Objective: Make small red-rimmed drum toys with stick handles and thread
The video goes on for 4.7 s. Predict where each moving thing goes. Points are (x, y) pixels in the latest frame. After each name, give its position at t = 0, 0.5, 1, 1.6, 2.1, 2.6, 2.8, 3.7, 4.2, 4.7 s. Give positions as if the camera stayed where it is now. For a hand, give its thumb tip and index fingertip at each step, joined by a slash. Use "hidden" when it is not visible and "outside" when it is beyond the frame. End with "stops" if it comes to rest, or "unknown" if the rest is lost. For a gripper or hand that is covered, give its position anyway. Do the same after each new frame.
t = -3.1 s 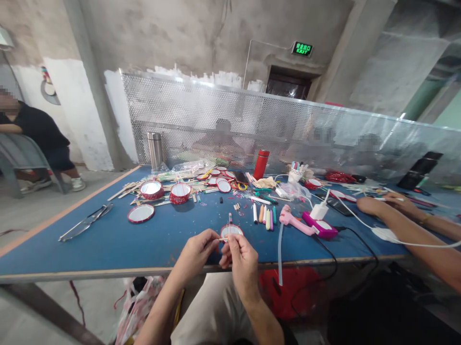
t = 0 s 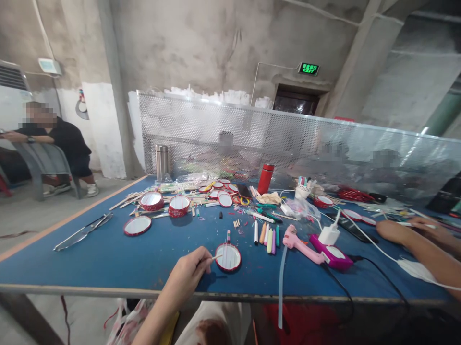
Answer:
thin pale wooden stick: (215, 258) (216, 256) (215, 259) (214, 258) (216, 259) (216, 257) (216, 255) (213, 238) stops
pink hot glue gun: (299, 245) (299, 245) (299, 245) (292, 240) (303, 237) (275, 244) (258, 251) (242, 253) (238, 254) (238, 254)
left hand: (210, 257)/(209, 268) (211, 257)/(209, 268) (210, 259)/(209, 269) (211, 260)/(210, 268) (211, 259)/(211, 268) (212, 259)/(212, 267) (211, 257)/(211, 266) (206, 243)/(207, 250) stops

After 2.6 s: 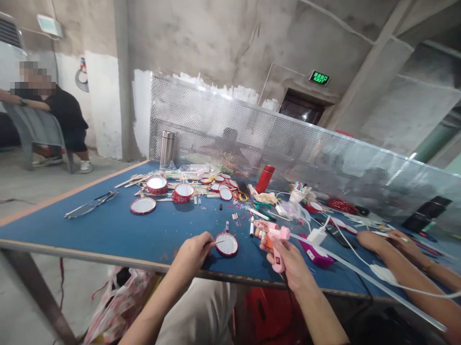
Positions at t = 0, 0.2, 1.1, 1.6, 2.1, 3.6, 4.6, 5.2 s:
thin pale wooden stick: (218, 241) (217, 240) (214, 226) stops
pink hot glue gun: (272, 236) (257, 240) (243, 240) (239, 241) stops
left hand: (214, 243)/(213, 250) (213, 241)/(212, 249) (208, 229)/(208, 236) stops
right hand: (269, 236)/(264, 240) (256, 238)/(249, 243) (236, 246)/(234, 258) (231, 246)/(232, 257) (231, 248)/(232, 258) (231, 246)/(236, 263) stops

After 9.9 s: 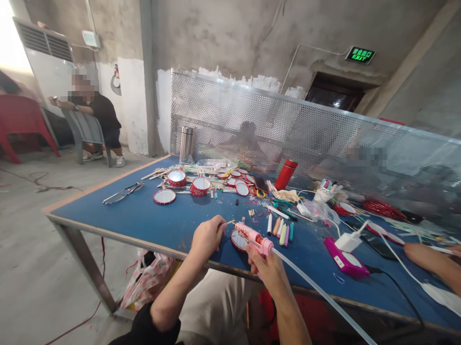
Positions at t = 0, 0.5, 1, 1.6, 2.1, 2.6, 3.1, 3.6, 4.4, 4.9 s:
pink hot glue gun: (255, 239) (255, 237) (256, 238) (256, 237) (255, 238) (256, 238) (259, 238) (258, 238) (264, 241) (323, 240)
right hand: (246, 243)/(249, 257) (246, 244)/(248, 255) (246, 243)/(247, 254) (248, 242)/(249, 256) (247, 242)/(247, 252) (248, 242)/(245, 248) (250, 242)/(249, 252) (248, 243)/(246, 248) (256, 244)/(252, 258) (308, 239)/(305, 251)

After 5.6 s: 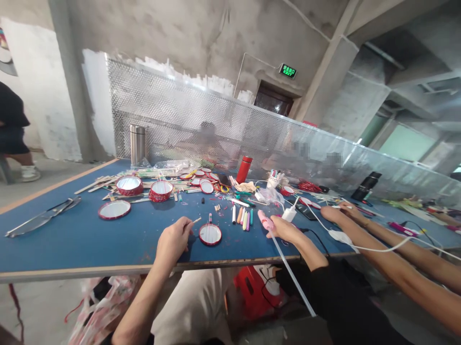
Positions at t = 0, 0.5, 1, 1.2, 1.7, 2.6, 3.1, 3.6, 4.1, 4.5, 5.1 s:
red-rimmed white drum toy with handle: (210, 234) (210, 234) (210, 234) (210, 234) (209, 234) (213, 236) (211, 239) (211, 244) (206, 248) stops
right hand: (265, 226)/(268, 224) (262, 218)/(263, 213) (264, 219)/(266, 214) (262, 219)/(263, 216) (208, 239)/(218, 228) (207, 241)/(224, 218) (208, 246)/(220, 220) (210, 254)/(222, 224) (203, 259)/(217, 228) (203, 258)/(215, 229) (202, 259)/(213, 230)

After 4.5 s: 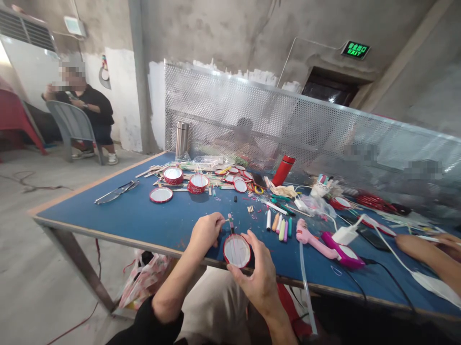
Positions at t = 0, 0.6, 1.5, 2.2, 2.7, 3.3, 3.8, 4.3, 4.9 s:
right hand: (233, 261)/(249, 232) (233, 261)/(247, 233) (232, 261)/(246, 233) (230, 262)/(247, 234) (224, 264)/(246, 234) stops

